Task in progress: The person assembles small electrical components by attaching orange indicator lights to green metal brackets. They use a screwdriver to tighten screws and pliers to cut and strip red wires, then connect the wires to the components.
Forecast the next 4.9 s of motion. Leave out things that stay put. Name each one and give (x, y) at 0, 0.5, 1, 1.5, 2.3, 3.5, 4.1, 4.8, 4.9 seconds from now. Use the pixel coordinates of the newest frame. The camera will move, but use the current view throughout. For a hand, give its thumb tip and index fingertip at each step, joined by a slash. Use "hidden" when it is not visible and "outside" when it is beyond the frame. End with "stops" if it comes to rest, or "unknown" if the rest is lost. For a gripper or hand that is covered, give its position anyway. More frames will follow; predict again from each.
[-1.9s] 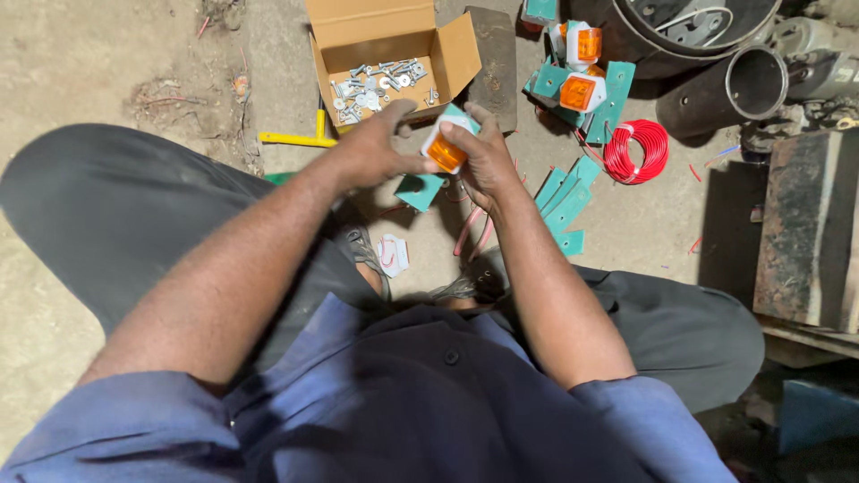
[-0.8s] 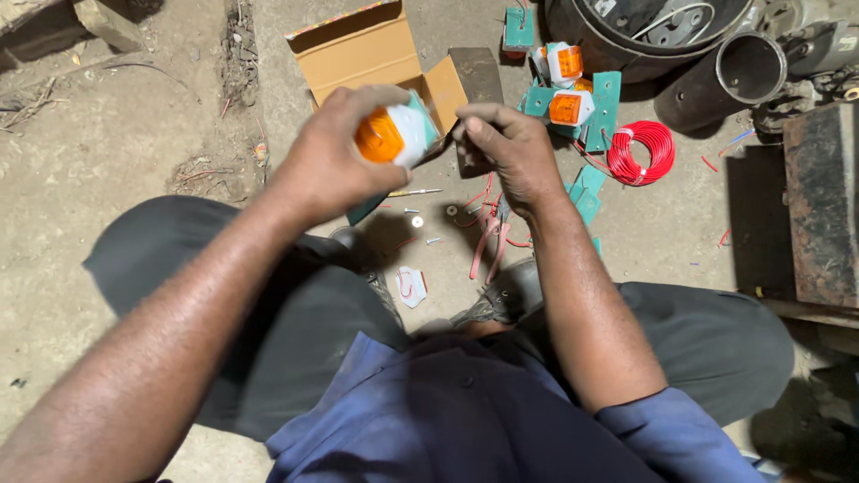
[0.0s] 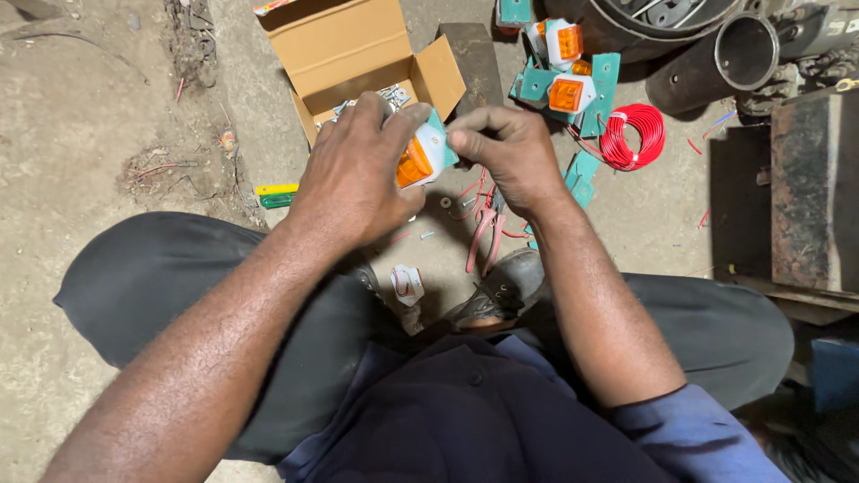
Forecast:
orange indicator light mounted on green bracket: (420, 154) (410, 156) (407, 150) (407, 148) (409, 161) (413, 167) (420, 167) (509, 100) (488, 111)
pink-handled pliers: (489, 225) (490, 216) (505, 210) (472, 190) (454, 188) (449, 193) (458, 191) (556, 130) (531, 140)
left hand: (410, 195)/(420, 106) (399, 197)/(403, 112) (399, 192)/(389, 96) (400, 189)/(396, 98) (393, 197)/(402, 112) (404, 201)/(404, 126) (411, 202)/(410, 132) (494, 144)/(481, 74) (472, 149)/(464, 90)
right hand: (449, 134)/(450, 134) (465, 220)/(508, 208) (484, 215)/(488, 223) (485, 255)/(460, 206) (465, 250)/(449, 206) (448, 232)/(449, 210) (446, 230)/(453, 198) (528, 162)/(537, 139) (509, 168)/(523, 141)

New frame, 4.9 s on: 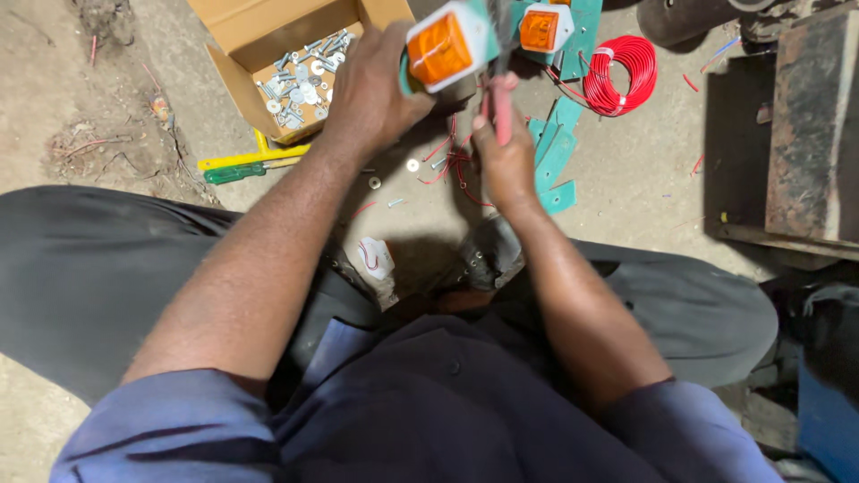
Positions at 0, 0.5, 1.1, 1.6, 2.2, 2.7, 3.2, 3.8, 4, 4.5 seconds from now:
orange indicator light mounted on green bracket: (446, 48) (429, 97) (413, 113) (416, 67) (387, 131) (302, 83) (311, 109) (302, 111) (363, 135) outside
pink-handled pliers: (499, 83) (474, 123) (455, 140) (487, 140) (408, 350) (476, 181) (431, 228) stops
left hand: (431, 98)/(414, 22) (391, 119)/(399, 97) (375, 129)/(368, 121) (401, 127)/(361, 9) (415, 205)/(394, 90) (351, 139)/(295, 44) (298, 110)/(325, 37) (308, 82)/(292, 81) (358, 101)/(330, 108) (365, 114)/(323, 87)
right hand: (477, 118)/(492, 85) (447, 147)/(451, 133) (445, 151)/(445, 156) (453, 152)/(442, 147) (497, 232)/(443, 233) (502, 212)/(500, 211) (461, 238)/(464, 227) (393, 215)/(399, 169) (388, 188)/(395, 146) outside/(585, 6)

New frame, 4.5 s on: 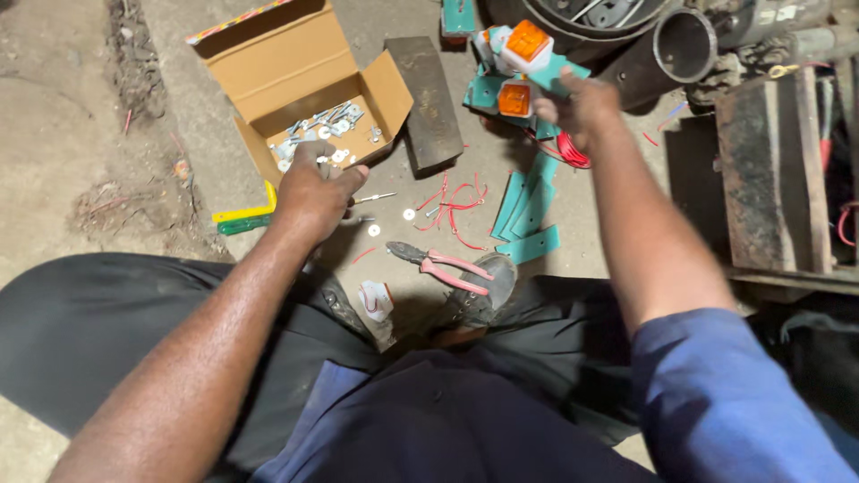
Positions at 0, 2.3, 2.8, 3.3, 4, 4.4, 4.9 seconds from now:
orange indicator light mounted on green bracket: (532, 51) (536, 76) stops
orange indicator light with white base: (376, 299) (364, 217) (357, 229) (358, 216) (417, 233) (418, 237) (407, 252)
left hand: (367, 168)/(330, 147) (357, 231)/(349, 219) (353, 241)/(345, 232) (356, 207)/(345, 207) (413, 208)/(430, 200) (414, 189)/(414, 193) (428, 207)/(417, 211)

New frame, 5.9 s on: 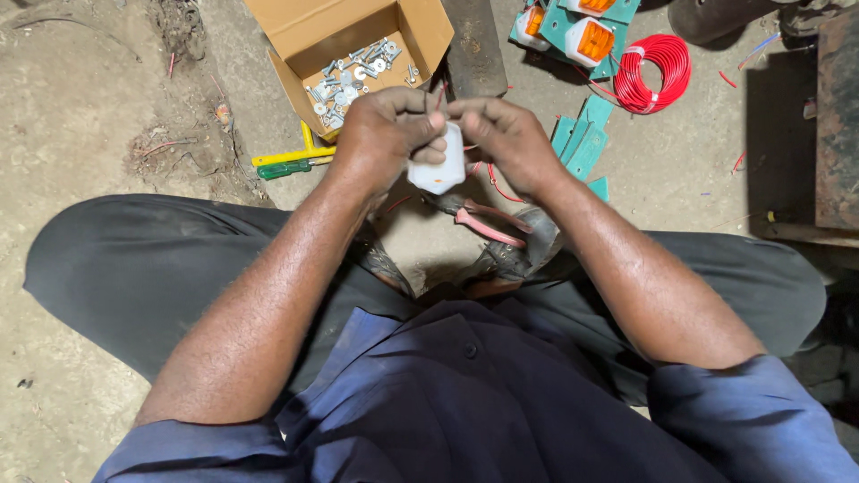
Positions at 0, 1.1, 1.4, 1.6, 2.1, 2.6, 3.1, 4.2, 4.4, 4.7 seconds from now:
pink-handled pliers: (474, 216) (478, 122) (462, 125) (459, 122) (453, 122) (433, 140) (490, 81) (448, 118) (438, 126) (433, 137)
orange indicator light with white base: (438, 161) (433, 113) (428, 118) (425, 121) (417, 129) (409, 137) (420, 73) (420, 119) (420, 126) (412, 123)
left hand: (437, 115)/(440, 107) (422, 79)/(430, 89) (426, 79)/(422, 82) (424, 86)/(420, 85) (418, 91)/(424, 93) (403, 80)/(401, 96) (415, 64)/(417, 61) (420, 88)/(424, 89) (409, 82)/(409, 88) (388, 70)/(400, 86)
right hand: (466, 127)/(456, 118) (501, 186)/(471, 144) (490, 189)/(460, 146) (488, 179)/(469, 140) (487, 158)/(482, 130) (484, 199)/(442, 171) (502, 156)/(479, 113) (496, 156)/(491, 131) (481, 171)/(463, 156) (499, 179)/(456, 147)

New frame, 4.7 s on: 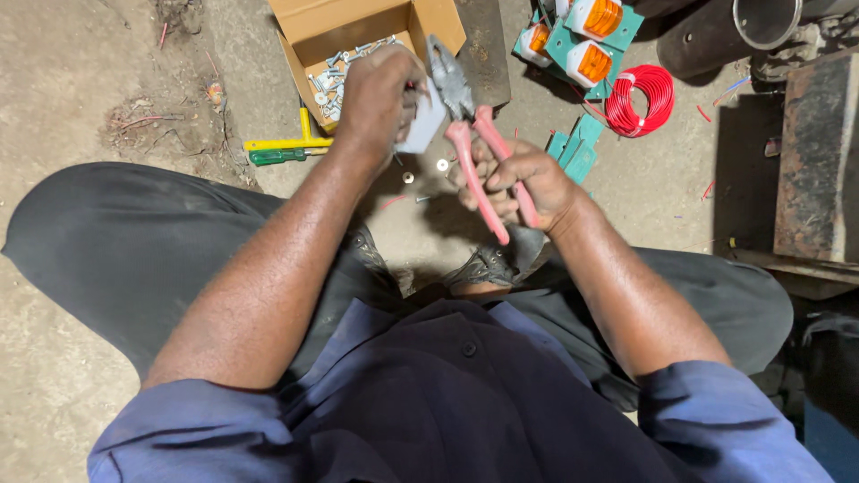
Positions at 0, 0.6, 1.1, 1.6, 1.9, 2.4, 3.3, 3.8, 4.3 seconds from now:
pink-handled pliers: (470, 130) (466, 200) (464, 211) stops
orange indicator light with white base: (421, 121) (419, 118) (416, 116) (416, 114) (434, 136) hidden hidden hidden (496, 139)
flat green bracket with holes: (578, 198) (578, 198) (561, 203) (584, 136) (542, 76) (465, 116) (447, 121) (439, 131) (481, 108)
left hand: (404, 66)/(414, 83) (414, 84)/(423, 78) (418, 65)/(406, 60) (423, 71)/(415, 68) (449, 88)/(445, 79) (475, 109)/(466, 109) (464, 115)/(458, 112) (459, 123)/(450, 62) (487, 114)/(488, 98)
right hand: (504, 183)/(464, 148) (465, 221)/(471, 211) (556, 197)/(561, 209) (616, 105)/(596, 112) (580, 47)/(527, 45) (519, 90)/(477, 91) (487, 117)/(473, 86) (482, 112)/(478, 104) (541, 89)/(532, 77)

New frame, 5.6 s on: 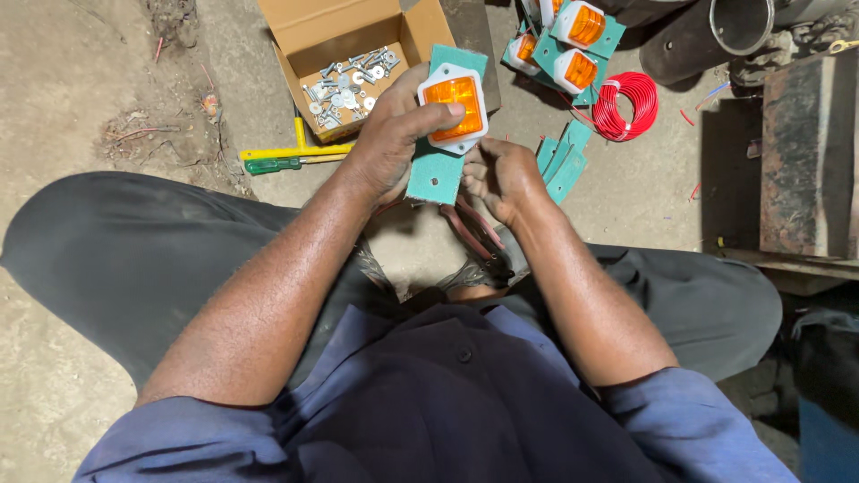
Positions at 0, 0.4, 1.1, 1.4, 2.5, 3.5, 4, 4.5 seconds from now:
orange indicator light with white base: (452, 109) (454, 120) (465, 117) (464, 115) (456, 113) (470, 132) (467, 134) (477, 130)
flat green bracket with holes: (442, 142) (434, 147) (442, 151) (442, 149) (443, 145) (462, 161) (458, 165) (467, 155)
left hand: (455, 111)/(462, 71) (466, 134)/(461, 76) (482, 148)/(468, 79) (481, 142)/(472, 79) (471, 145)/(452, 71) (459, 188)/(466, 80) (461, 192)/(476, 88) (428, 147)/(434, 57)
right hand: (486, 139)/(466, 141) (454, 176)/(477, 76) (441, 160)/(486, 76) (438, 162)/(481, 70) (477, 128)/(455, 92) (464, 123)/(459, 100) (459, 127)/(454, 106) (469, 116)/(466, 106)

